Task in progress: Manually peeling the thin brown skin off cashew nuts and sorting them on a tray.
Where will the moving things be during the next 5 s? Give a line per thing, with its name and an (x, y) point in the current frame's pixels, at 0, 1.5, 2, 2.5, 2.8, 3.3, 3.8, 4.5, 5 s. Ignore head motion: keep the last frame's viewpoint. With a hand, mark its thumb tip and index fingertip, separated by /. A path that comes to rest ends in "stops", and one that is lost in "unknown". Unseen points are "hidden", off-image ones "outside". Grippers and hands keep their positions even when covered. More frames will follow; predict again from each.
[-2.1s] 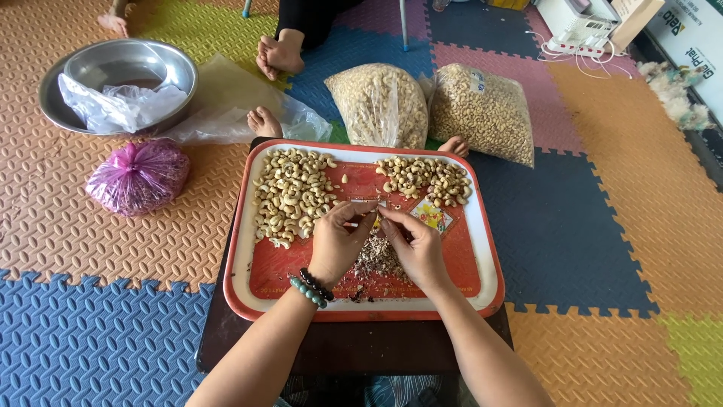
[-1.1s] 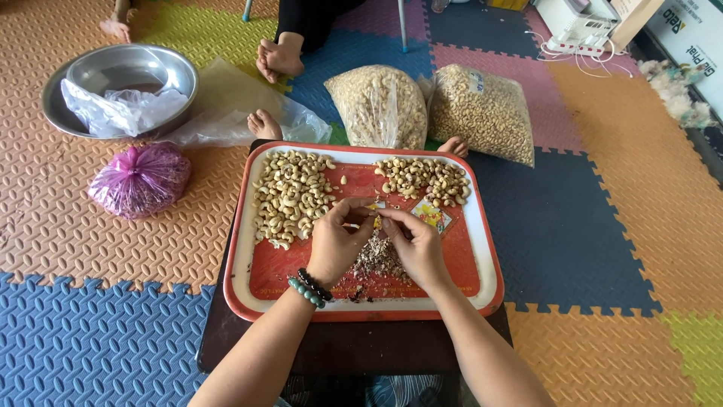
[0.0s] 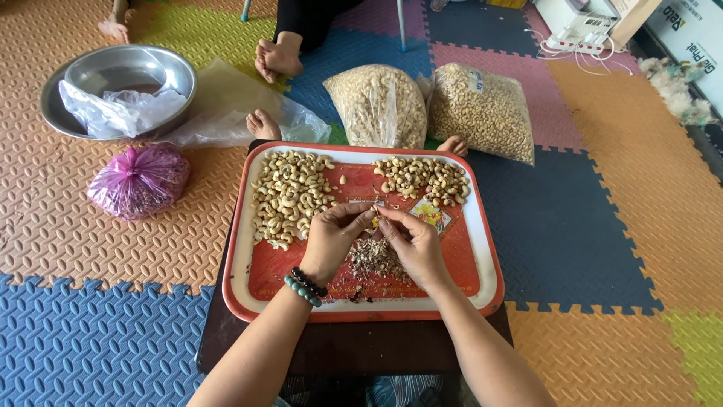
small black-handled peeling knife: (395, 225) (396, 225) (396, 227) (397, 223) (396, 225) (396, 226) (399, 226) (404, 224) (465, 208)
cashew nut with brown skin patches: (374, 209) (374, 210) (374, 211) (374, 210) (372, 211) (373, 208) (376, 211) (358, 214) hidden
left hand: (374, 212)/(372, 207) (368, 215)/(373, 204) (365, 214)/(373, 208) (367, 214)/(372, 205) (369, 212)/(369, 206) (369, 210)/(370, 204) (374, 216)/(374, 208) (366, 219)/(363, 198) (357, 211)/(361, 197)
right hand: (383, 222)/(375, 210) (381, 223)/(375, 208) (383, 222)/(376, 213) (384, 219)/(376, 212) (382, 219)/(375, 210) (383, 222)/(375, 208) (385, 218)/(378, 210) (387, 214)/(378, 207) (431, 198)/(423, 163)

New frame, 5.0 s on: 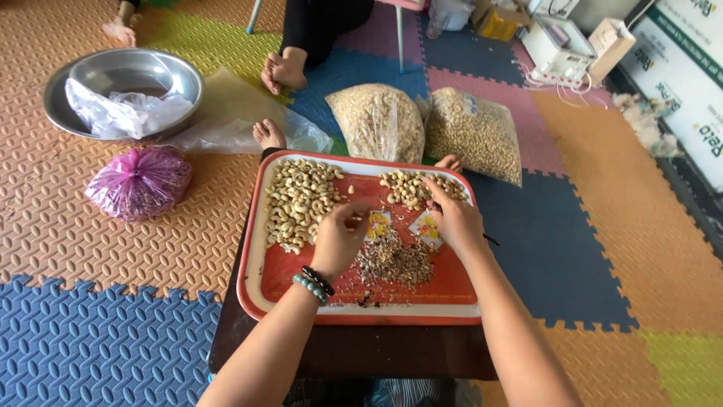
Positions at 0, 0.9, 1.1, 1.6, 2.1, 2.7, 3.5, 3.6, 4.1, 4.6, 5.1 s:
small black-handled peeling knife: (465, 222) (406, 226) (416, 224) (413, 229) (415, 232) (413, 230) (411, 231) (414, 230) (421, 243) (417, 237) (417, 244)
left hand: (366, 220)/(370, 206) (382, 227)/(377, 211) (378, 227)/(371, 212) (385, 224)/(382, 208) (386, 224)/(386, 210) (383, 221)/(383, 211) (385, 222)/(383, 214) (387, 223)/(383, 212) (388, 228)/(383, 219) stops
right hand: (434, 211)/(427, 177) (384, 227)/(392, 189) (400, 217)/(397, 193) (403, 221)/(397, 203) (399, 227)/(396, 209) (399, 225)/(396, 207) (401, 221)/(393, 209) (400, 222)/(395, 205) (398, 229)/(388, 214) (394, 228)/(392, 212) (395, 230)/(388, 216)

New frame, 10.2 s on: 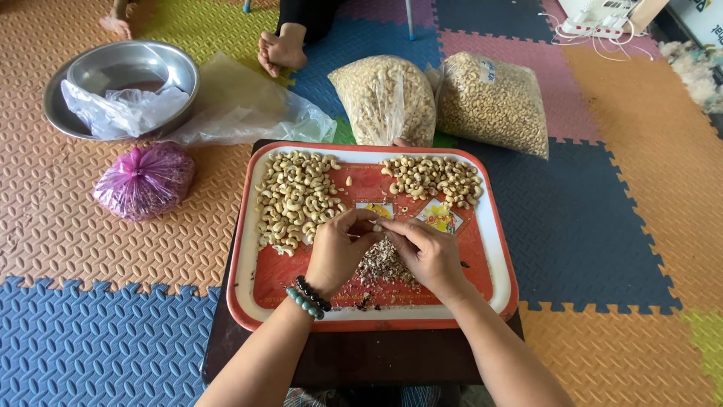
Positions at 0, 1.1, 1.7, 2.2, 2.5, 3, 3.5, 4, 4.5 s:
left hand: (383, 237)/(376, 220) (382, 227)/(377, 222) (386, 228)/(381, 219) (386, 228)/(380, 220) (387, 228)/(380, 221) (388, 232)/(380, 219) (380, 225)/(381, 214) (380, 224)/(380, 215) (376, 219)/(377, 211)

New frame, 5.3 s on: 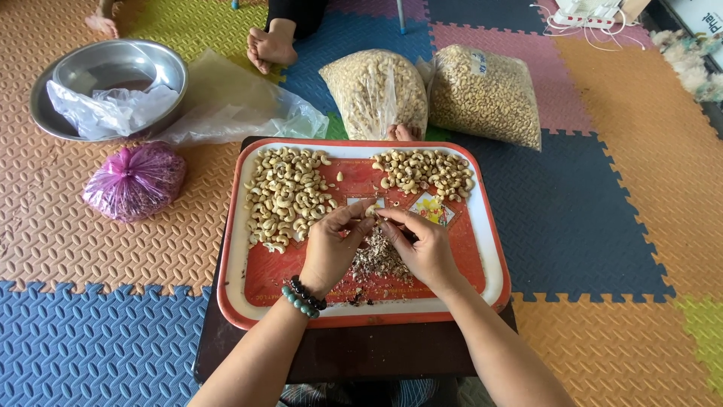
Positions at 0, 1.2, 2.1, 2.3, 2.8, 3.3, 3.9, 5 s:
small black-handled peeling knife: (401, 230) (403, 227) (404, 228) (407, 233) (403, 229) (409, 226) (411, 224) (438, 206)
left hand: (370, 219)/(370, 198) (371, 218)/(371, 206) (371, 223)/(372, 209) (373, 223)/(372, 211) (373, 223)/(373, 211) (369, 218)/(373, 211) (371, 218)/(375, 211) (355, 198)/(360, 185)
right hand: (383, 221)/(379, 209) (385, 219)/(381, 204) (385, 220)/(381, 207) (389, 221)/(380, 207) (385, 219)/(378, 207) (388, 217)/(383, 202) (392, 212)/(387, 200) (423, 194)/(418, 184)

